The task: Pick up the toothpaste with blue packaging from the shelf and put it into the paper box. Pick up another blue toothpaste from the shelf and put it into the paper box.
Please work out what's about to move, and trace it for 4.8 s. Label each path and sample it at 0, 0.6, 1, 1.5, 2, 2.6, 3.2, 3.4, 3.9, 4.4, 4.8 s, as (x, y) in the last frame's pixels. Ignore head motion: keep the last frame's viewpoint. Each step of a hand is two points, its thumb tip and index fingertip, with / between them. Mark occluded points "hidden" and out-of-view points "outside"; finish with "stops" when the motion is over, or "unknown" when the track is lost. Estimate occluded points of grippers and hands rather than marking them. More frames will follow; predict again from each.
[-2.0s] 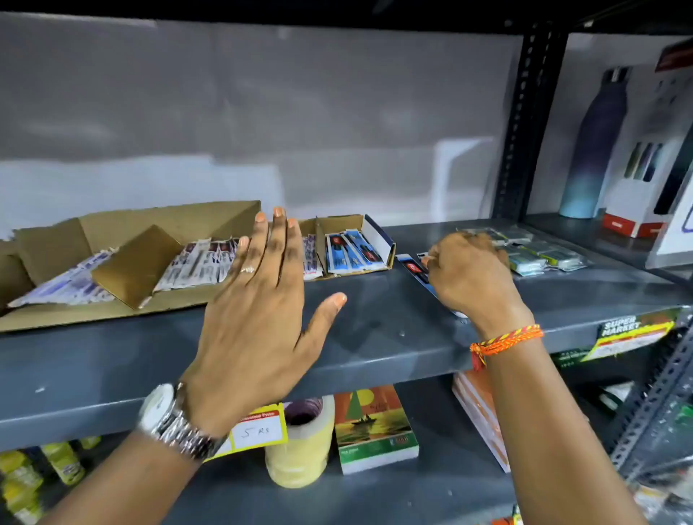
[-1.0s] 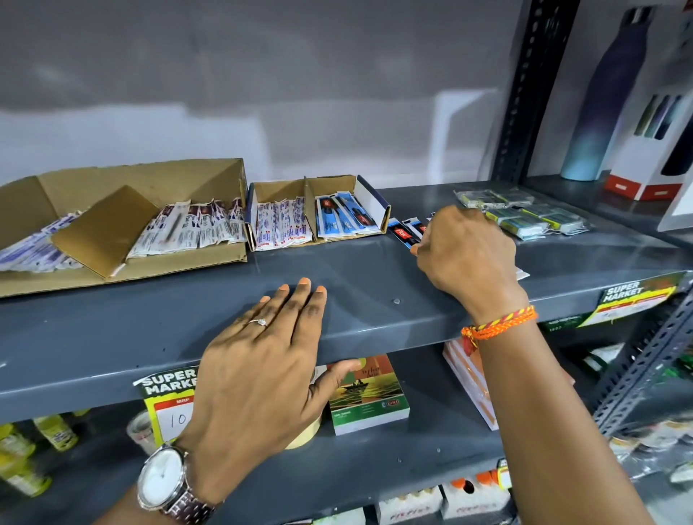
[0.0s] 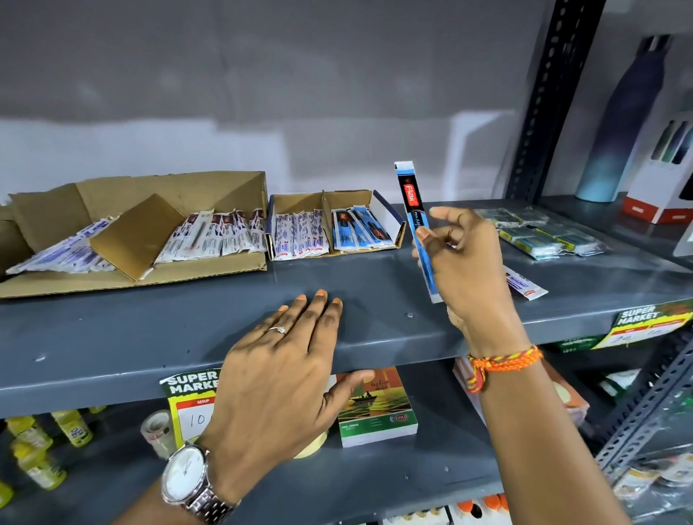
blue toothpaste packet: (419, 231) (405, 225) (385, 203) (344, 227) (341, 229) (341, 229) (341, 229) (341, 229) (341, 229) (341, 229) hidden
blue toothpaste packet: hidden hidden hidden hidden hidden (435, 265) (430, 249) (414, 241) (402, 235) (364, 215) (354, 228)
left hand: (362, 360)/(320, 302) (351, 362)/(294, 307) (353, 360)/(296, 307) stops
right hand: (421, 230)/(424, 218) (401, 235)/(396, 229) (379, 201)/(387, 194) (349, 229)/(350, 215) (372, 209)/(379, 208) (453, 264)/(472, 275) (431, 249)/(435, 235) (412, 246)/(412, 240) (399, 244)/(399, 238) (354, 211)/(370, 195) (355, 227)/(356, 208)

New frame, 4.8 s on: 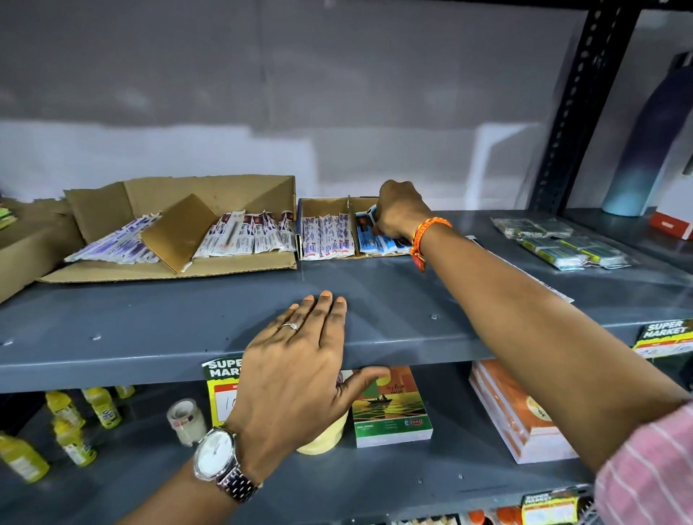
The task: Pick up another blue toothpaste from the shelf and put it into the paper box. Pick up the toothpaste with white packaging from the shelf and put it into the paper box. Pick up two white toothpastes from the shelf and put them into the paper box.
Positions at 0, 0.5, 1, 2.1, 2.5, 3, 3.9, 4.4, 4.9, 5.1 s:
white and purple toothpaste packet: (534, 271) (534, 271) (480, 255) (465, 231) (398, 216) (248, 206) (209, 229) hidden hidden hidden
white toothpaste packet: hidden hidden hidden hidden (501, 274) (501, 274) (501, 274) (461, 248) (450, 257) (440, 257)
left hand: (377, 355)/(326, 300) (376, 357)/(324, 301) (376, 358)/(324, 301) (375, 360)/(325, 302) (332, 350)/(287, 298) (218, 338)/(186, 303) (221, 337)/(187, 304) (246, 322)/(234, 294) (240, 321)/(234, 300) (240, 320)/(235, 300)
right hand: (379, 232)/(381, 214) (398, 203)/(394, 201) (490, 276)/(506, 278) (472, 244)/(465, 230) (398, 243)/(392, 238) (276, 213)/(280, 203) (267, 205)/(262, 208) (473, 269)/(493, 263) (478, 266)/(487, 260) (475, 266)/(483, 257)

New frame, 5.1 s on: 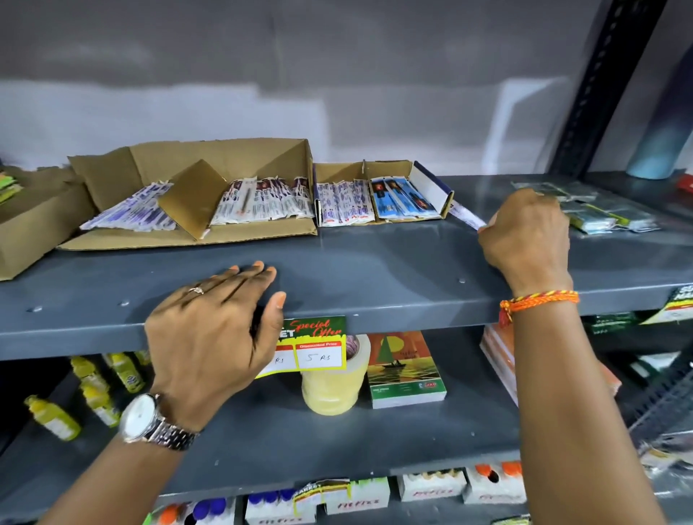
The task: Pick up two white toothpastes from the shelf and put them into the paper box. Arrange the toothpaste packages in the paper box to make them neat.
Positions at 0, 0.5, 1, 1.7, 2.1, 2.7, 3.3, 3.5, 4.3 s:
white toothpaste packet: (472, 219) (454, 167) (325, 177) (324, 193) (325, 198) hidden hidden hidden hidden
left hand: (269, 284)/(260, 265) (283, 298)/(259, 265) (274, 308)/(238, 267) (273, 307)/(237, 268) (275, 308)/(238, 268) stops
right hand: (503, 230)/(510, 220) (464, 179)/(474, 185) (339, 199)/(348, 185) (348, 187)/(342, 173) (346, 181)/(339, 163) (238, 191)/(249, 185) (239, 210)/(241, 201) (238, 190)/(247, 179) (284, 196)/(280, 195)

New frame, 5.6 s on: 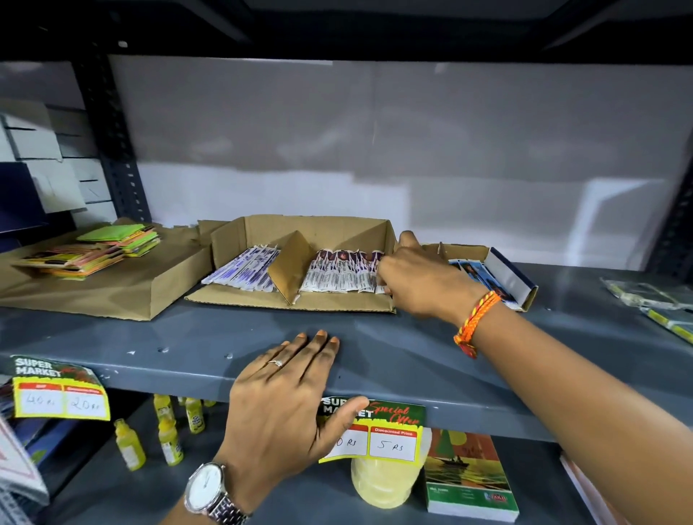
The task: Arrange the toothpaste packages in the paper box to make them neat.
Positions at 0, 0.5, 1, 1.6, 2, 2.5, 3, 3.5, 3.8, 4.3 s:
blue toothpaste packet: hidden hidden hidden hidden hidden (470, 222) (496, 268) (494, 286) hidden hidden
left hand: (356, 387)/(324, 339) (364, 389)/(338, 343) (392, 392)/(374, 345) (426, 401)/(405, 353) stops
right hand: (409, 281)/(404, 291) (426, 293)/(405, 283) (519, 276)/(494, 275) (511, 316)/(517, 296) (522, 278)/(520, 269) (525, 200)/(533, 202) (509, 239)/(479, 240) (515, 264)/(499, 265) (512, 289)/(509, 296) (501, 290)/(485, 291)

